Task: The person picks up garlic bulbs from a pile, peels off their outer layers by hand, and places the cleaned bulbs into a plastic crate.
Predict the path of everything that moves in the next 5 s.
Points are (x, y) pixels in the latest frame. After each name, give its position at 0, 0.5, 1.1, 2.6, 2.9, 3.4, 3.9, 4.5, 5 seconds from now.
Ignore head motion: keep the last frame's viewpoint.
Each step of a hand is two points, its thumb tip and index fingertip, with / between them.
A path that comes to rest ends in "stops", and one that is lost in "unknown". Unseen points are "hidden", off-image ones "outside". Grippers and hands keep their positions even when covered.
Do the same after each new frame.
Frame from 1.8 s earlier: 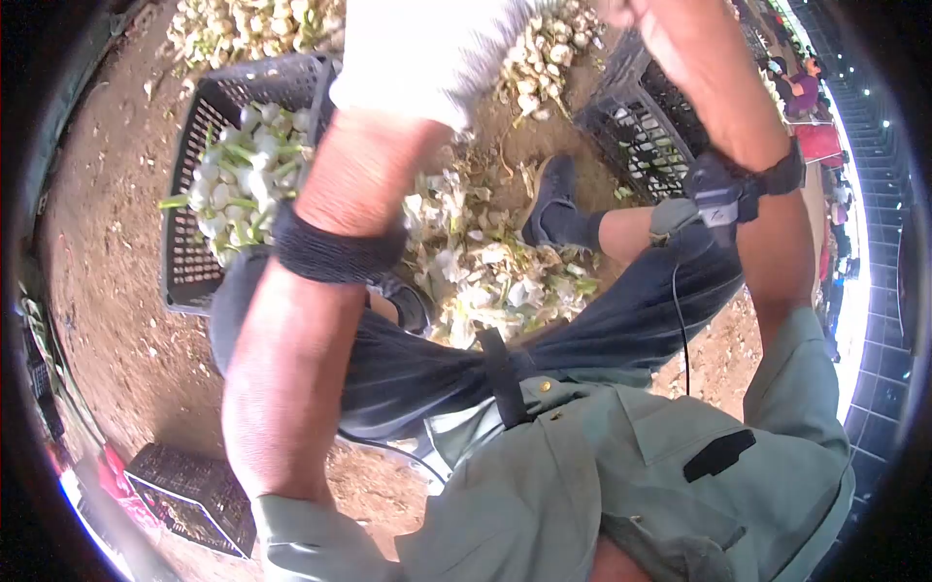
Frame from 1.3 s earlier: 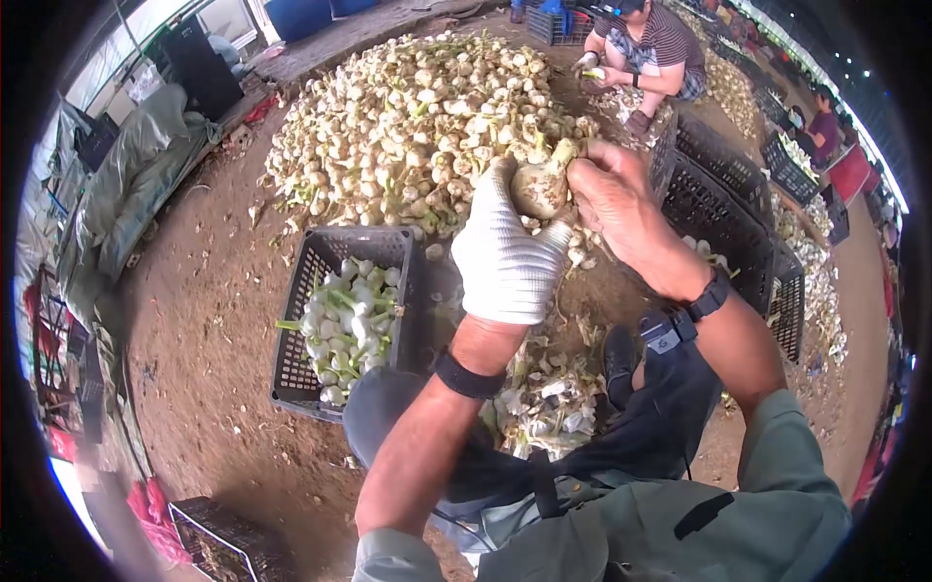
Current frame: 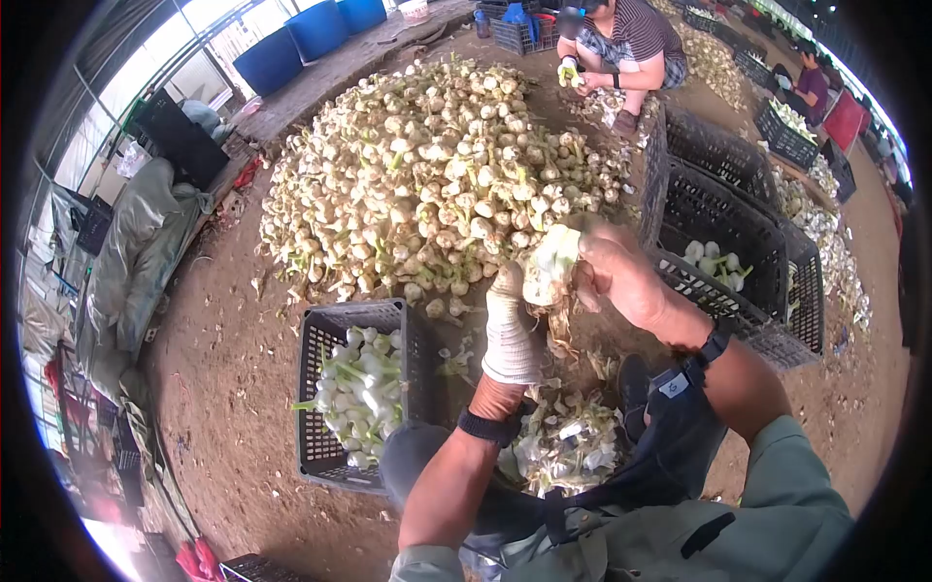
garlic bulb with short stem: (549, 269) (553, 262) (532, 274) (514, 304) (496, 302) (479, 317) (529, 318) (546, 322) (534, 314)
left hand: (506, 257)/(561, 246) (449, 263)/(538, 241) (492, 244)/(552, 270) (477, 278)/(505, 258) (450, 281)/(478, 268) (416, 278)/(474, 265) (480, 272)/(528, 274) (524, 291)/(546, 280) (498, 280)/(537, 294)
right hand: (579, 235)/(562, 248) (578, 226)/(569, 248) (549, 246)/(537, 254) (564, 259)/(581, 276) (557, 254)/(564, 268) (551, 351)/(542, 334) (558, 304)/(562, 289) (569, 283)/(582, 278) (555, 315)/(563, 314)

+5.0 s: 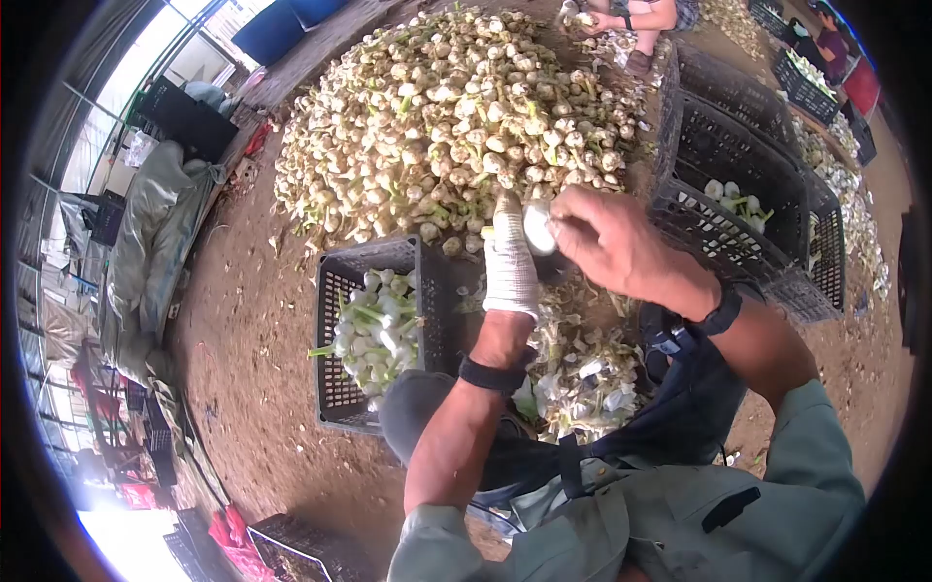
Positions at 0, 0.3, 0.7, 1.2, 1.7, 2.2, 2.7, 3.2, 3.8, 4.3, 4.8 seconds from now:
garlic bulb with short stem: (540, 227) (522, 218) (525, 229) (510, 225) (532, 224) (509, 221) (531, 243) (536, 261) (393, 252) hidden hidden
left hand: (501, 191)/(543, 207) (476, 191)/(518, 191) (491, 193)/(516, 201) (467, 191)/(496, 186) (492, 177)/(523, 188) (458, 184)/(496, 185) (502, 189)/(530, 203) (508, 207)/(535, 219) (348, 225)/(380, 207) (262, 261)/(276, 264) (253, 276)/(273, 259)
right hand: (559, 219)/(567, 219) (555, 197)/(560, 202) (542, 234)/(564, 220) (547, 203)/(538, 221) (549, 235)/(559, 227) (534, 246)/(538, 162) (564, 274)/(574, 262) (567, 305)/(567, 304) (588, 277)/(604, 275) (606, 310)/(590, 311) (591, 311)/(607, 299)

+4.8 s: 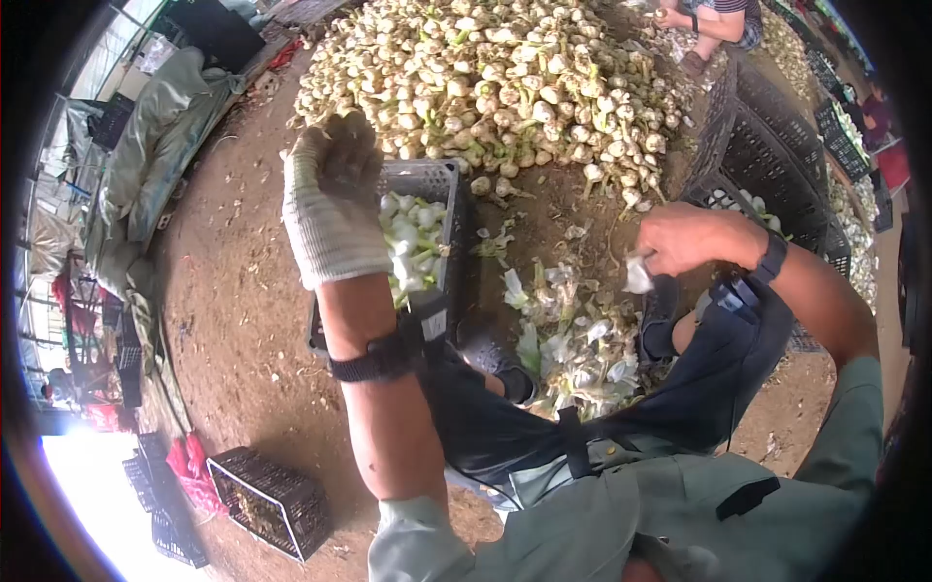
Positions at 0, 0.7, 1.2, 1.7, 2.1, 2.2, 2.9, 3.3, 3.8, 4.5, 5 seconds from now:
garlic bulb with long green stem: hidden hidden (519, 83) (571, 65) (600, 105) (610, 119) (586, 147) (594, 150) (597, 161) (590, 166) (575, 168)
left hand: (299, 135)/(329, 121) (351, 107)/(385, 102) (480, 77)/(480, 82) (589, 69)/(551, 50) (634, 125)/(568, 85) (649, 141)/(578, 95) (607, 150)/(572, 136) (611, 150)/(582, 144) (552, 129)/(598, 151) (530, 128)/(596, 160) (524, 140)/(577, 156)
right hand: (651, 265)/(667, 258) (545, 123)/(534, 107) (522, 64)/(531, 86) (601, 57)/(590, 52) (632, 87)/(617, 87) (642, 101)/(633, 111) (627, 132)/(627, 150) (631, 132)/(627, 150) (627, 143)/(623, 155) (626, 146)/(616, 160) (609, 143)/(599, 165)

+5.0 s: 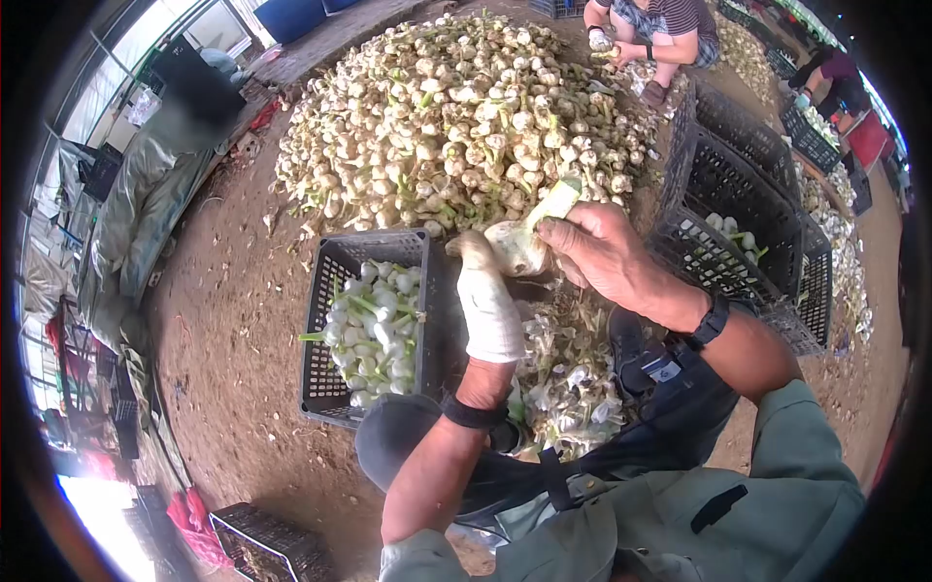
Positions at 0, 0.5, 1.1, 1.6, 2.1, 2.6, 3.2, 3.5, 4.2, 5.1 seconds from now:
garlic bulb with long green stem: (517, 247) (516, 251) (520, 210) (459, 253) (500, 261) (519, 270) (528, 285) (532, 287) (500, 300) (483, 299)
left hand: (466, 229)/(522, 232) (465, 239)/(537, 243) (448, 213)/(497, 205) (411, 232)/(455, 214) (445, 236)/(476, 222) (481, 240)/(506, 231) (489, 245)/(526, 249) (512, 249)/(524, 247) (460, 268)/(491, 213) (471, 260)/(479, 253)
right hand: (544, 222)/(540, 241) (549, 221)/(548, 251) (567, 177)/(554, 193) (592, 172)/(590, 192) (589, 350)/(603, 332) (565, 340)/(573, 322) (565, 275)/(568, 265) (555, 296)/(574, 288) (575, 247)/(563, 296) (545, 315)/(564, 305)

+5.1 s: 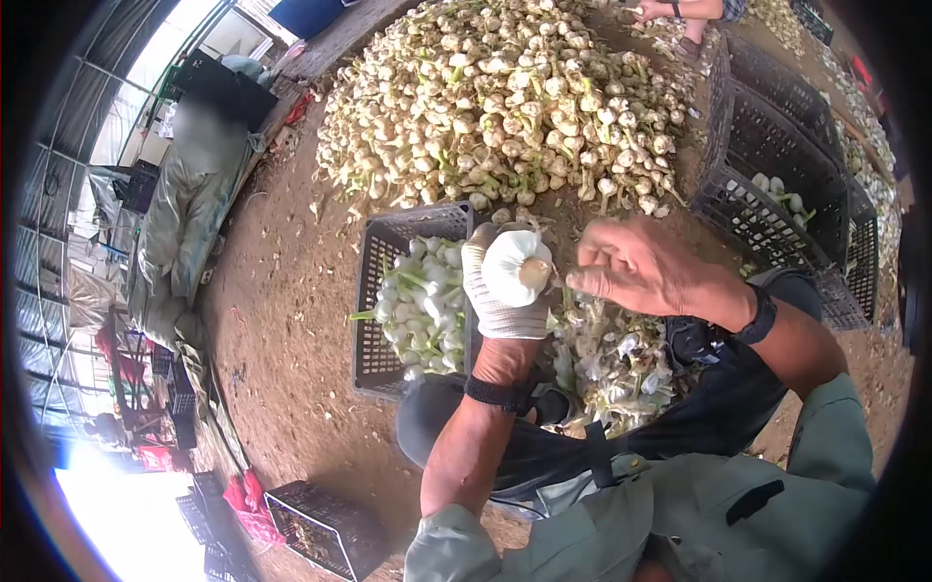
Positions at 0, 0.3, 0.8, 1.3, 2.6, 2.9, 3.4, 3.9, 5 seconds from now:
garlic bulb with long green stem: (517, 268) (538, 255) (645, 237) hidden hidden hidden hidden hidden hidden
small garlic bulb with stem: hidden hidden hidden hidden (581, 203) (529, 202) (540, 199) (545, 202) (534, 216)
left hand: (502, 230)/(510, 222) (499, 220)/(525, 219) (665, 238)/(633, 200) (509, 189)/(533, 177) (605, 211)/(561, 171) (560, 212)/(501, 172) (562, 208)/(505, 175) (501, 187)/(551, 189) (472, 192)/(547, 181)
right hand: (577, 282)/(599, 271) (569, 356)/(602, 345) (657, 209)/(638, 227) (698, 186)/(698, 188) (602, 181)/(607, 187) (548, 176)/(562, 183) (549, 175)/(558, 183) (563, 178)/(565, 193) (547, 191)/(539, 194)

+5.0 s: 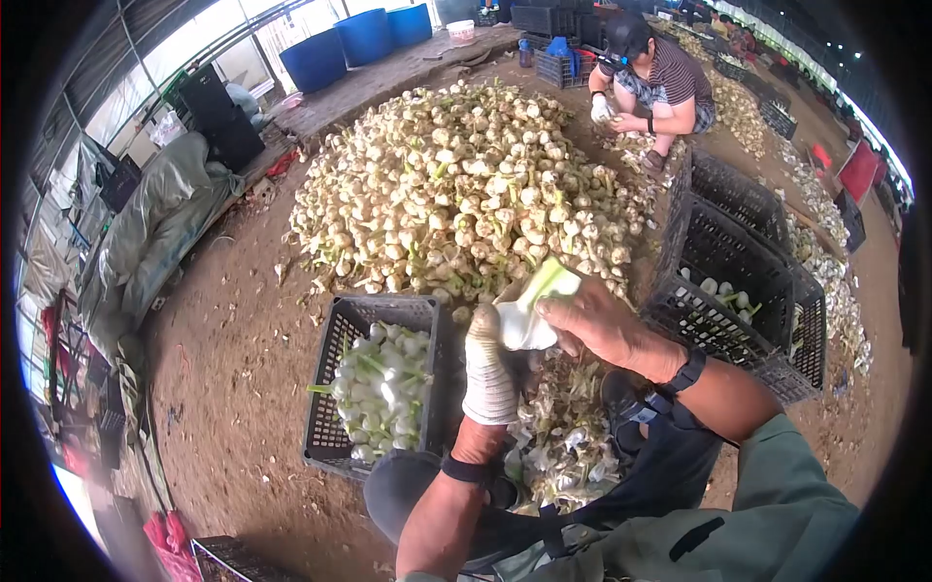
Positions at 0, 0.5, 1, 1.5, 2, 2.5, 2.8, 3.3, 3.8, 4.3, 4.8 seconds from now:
small garlic bulb with stem: (521, 323) (520, 328) (508, 337) (521, 330) (515, 329) (438, 341) (465, 324) (514, 312) (515, 331) stops
left hand: (476, 298)/(531, 294) (520, 312)/(527, 306) (486, 315)/(499, 295) (476, 305)/(524, 292) (488, 297)/(514, 304) (395, 323)/(426, 313) (425, 314)/(449, 307) (486, 311)/(487, 283) (503, 324)/(500, 289) (503, 325)/(497, 295) (509, 336)/(508, 297)
right hand: (538, 305)/(526, 305) (539, 301)/(523, 305) (526, 320)/(514, 310) (544, 301)/(518, 305) (521, 326)/(510, 323) (581, 245)/(570, 257) (553, 377)/(546, 355) (527, 324)/(524, 281) (532, 327)/(529, 305) (527, 332)/(542, 321) (539, 309)/(541, 293)

